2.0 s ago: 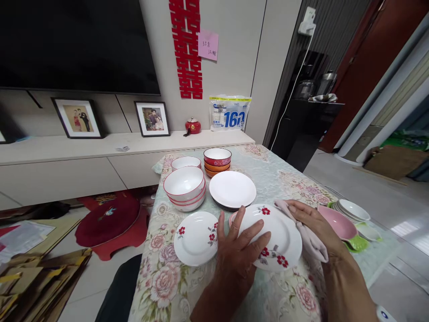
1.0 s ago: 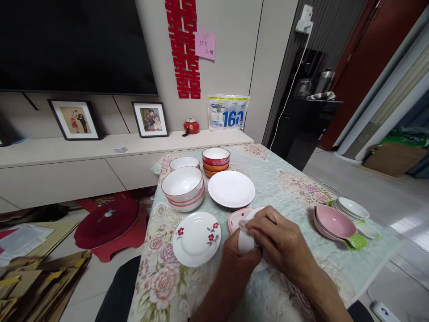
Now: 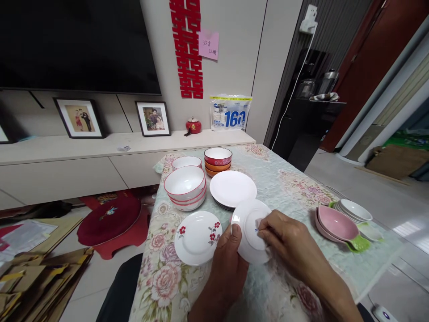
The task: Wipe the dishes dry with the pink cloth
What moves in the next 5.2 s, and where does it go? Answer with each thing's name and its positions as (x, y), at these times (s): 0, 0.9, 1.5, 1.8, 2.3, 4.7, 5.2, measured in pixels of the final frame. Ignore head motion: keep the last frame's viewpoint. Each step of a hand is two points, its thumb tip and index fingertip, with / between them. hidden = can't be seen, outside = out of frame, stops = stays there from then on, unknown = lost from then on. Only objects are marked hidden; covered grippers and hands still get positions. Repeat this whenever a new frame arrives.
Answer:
small white plate with red flowers: (253, 231) (231, 214) (230, 211) (242, 216) (284, 186) (309, 191) (309, 191)
pink cloth: (263, 234) (247, 234) (255, 262) (260, 279) stops
left hand: (243, 222)/(256, 224) (219, 212)/(223, 201) (206, 211)/(213, 196) (215, 214)/(219, 196) (237, 223)/(247, 208) unknown
right hand: (261, 228)/(262, 235) (245, 227)/(248, 235) (236, 267)/(233, 273) (273, 237)/(264, 238) (293, 192)/(294, 200) (203, 255)/(205, 257) (199, 262)/(194, 260)

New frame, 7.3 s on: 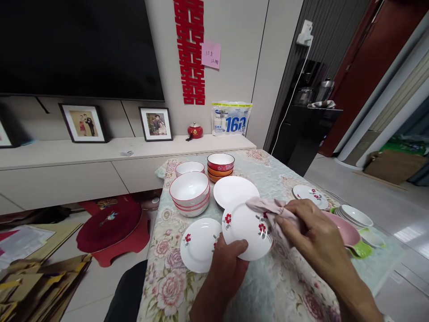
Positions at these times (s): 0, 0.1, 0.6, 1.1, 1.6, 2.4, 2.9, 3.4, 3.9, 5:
small white plate with red flowers: (247, 229) (249, 230) (258, 236) (268, 246) (270, 250) (280, 254) (273, 251) (267, 244) (262, 237) (265, 237)
pink cloth: (276, 219) (266, 215) (244, 229) (244, 226) (276, 225) (258, 239) (270, 223) (274, 216) (264, 208) (276, 224)
left hand: (248, 241)/(243, 214) (253, 243)/(247, 217) (264, 260)/(262, 237) (268, 274)/(268, 243) (273, 267)/(268, 228) (274, 275)/(276, 244) (269, 271)/(263, 220) unknown
right hand: (282, 220)/(282, 215) (273, 216)/(270, 207) (253, 230)/(247, 229) (251, 230)/(245, 228) (271, 211)/(270, 213) (257, 225)/(252, 227) (266, 216)/(262, 216) (270, 211)/(267, 204) (267, 217)/(261, 212) (269, 213)/(270, 214)

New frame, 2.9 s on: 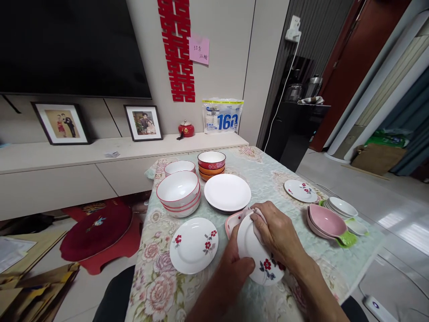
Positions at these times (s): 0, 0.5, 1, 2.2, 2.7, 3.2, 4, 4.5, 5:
small white plate with red flowers: (261, 248) (256, 240) (250, 234) (253, 234) (251, 235) (254, 235) (252, 235) (257, 240) (259, 247)
pink cloth: (257, 219) (262, 212) (252, 205) (264, 220) (244, 215) (235, 229) (259, 218) (253, 213) (256, 220)
right hand: (255, 213)/(251, 213) (259, 207)/(256, 201) (255, 214)/(250, 208) (258, 209)/(259, 210) (248, 218)/(243, 218) (245, 226)/(239, 231) (259, 209)/(255, 209) (260, 211)/(257, 213) (258, 211)/(252, 207)

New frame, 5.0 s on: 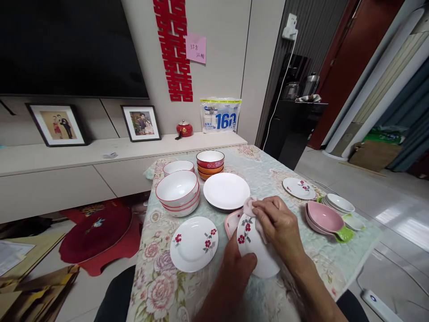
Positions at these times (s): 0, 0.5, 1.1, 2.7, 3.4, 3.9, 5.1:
small white plate with red flowers: (258, 243) (258, 233) (256, 242) (252, 236) (259, 243) hidden (256, 240)
pink cloth: (255, 217) (269, 220) (241, 225) (246, 237) (258, 222) (264, 222) (265, 229)
left hand: (259, 263)/(259, 230) (263, 249)/(251, 214) (254, 255)/(255, 239) (257, 252)/(254, 218) (257, 260)/(254, 218) unknown
right hand: (257, 209)/(250, 205) (262, 201)/(261, 200) (243, 224)/(237, 227) (247, 226)/(244, 234) (255, 212)/(252, 213) (260, 204)/(259, 204) (258, 212)/(257, 215)

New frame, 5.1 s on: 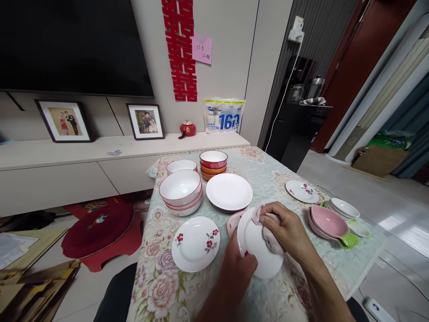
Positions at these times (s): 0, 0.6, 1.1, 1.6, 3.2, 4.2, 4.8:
small white plate with red flowers: (260, 242) (255, 235) (259, 238) (256, 234) hidden (259, 236) (259, 238)
pink cloth: (269, 231) (257, 226) (265, 227) (266, 223) (254, 233) (267, 223) (263, 225)
right hand: (262, 214)/(260, 216) (257, 214)/(252, 217) (262, 213)/(260, 213) (264, 207)/(262, 207) (253, 217)/(248, 219) (265, 206)/(263, 206) (262, 211)/(260, 213)

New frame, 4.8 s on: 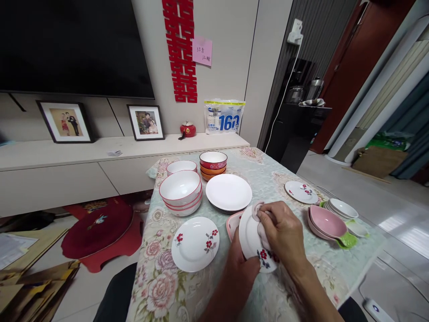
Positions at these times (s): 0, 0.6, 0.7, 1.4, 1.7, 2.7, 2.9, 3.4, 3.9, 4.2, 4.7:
small white plate with red flowers: (258, 238) (257, 238) (255, 236) (251, 231) (253, 233) (252, 231) (249, 229) (254, 236) (250, 230) (241, 223) (247, 225)
pink cloth: (262, 225) (257, 230) (255, 239) (266, 257) (267, 239) (264, 258) (262, 234) (260, 249) (268, 228) (260, 258) (274, 231)
left hand: (264, 261)/(256, 214) (263, 259)/(255, 215) (263, 258)/(255, 215) (256, 255)/(250, 214) (257, 258)/(247, 213) (257, 254)/(251, 214) (255, 254)/(246, 211) (258, 261)/(253, 216) (254, 253)/(242, 212) (248, 242)/(242, 217) (245, 232)/(231, 211)
right hand: (261, 211)/(259, 213) (258, 216)/(255, 219) (252, 220)/(248, 225) (253, 238)/(255, 249) (265, 220)/(262, 224) (252, 237)/(251, 248) (265, 228)/(263, 235) (251, 226)/(250, 235) (266, 210)/(264, 212) (249, 232)/(247, 241) (265, 208)/(261, 206)

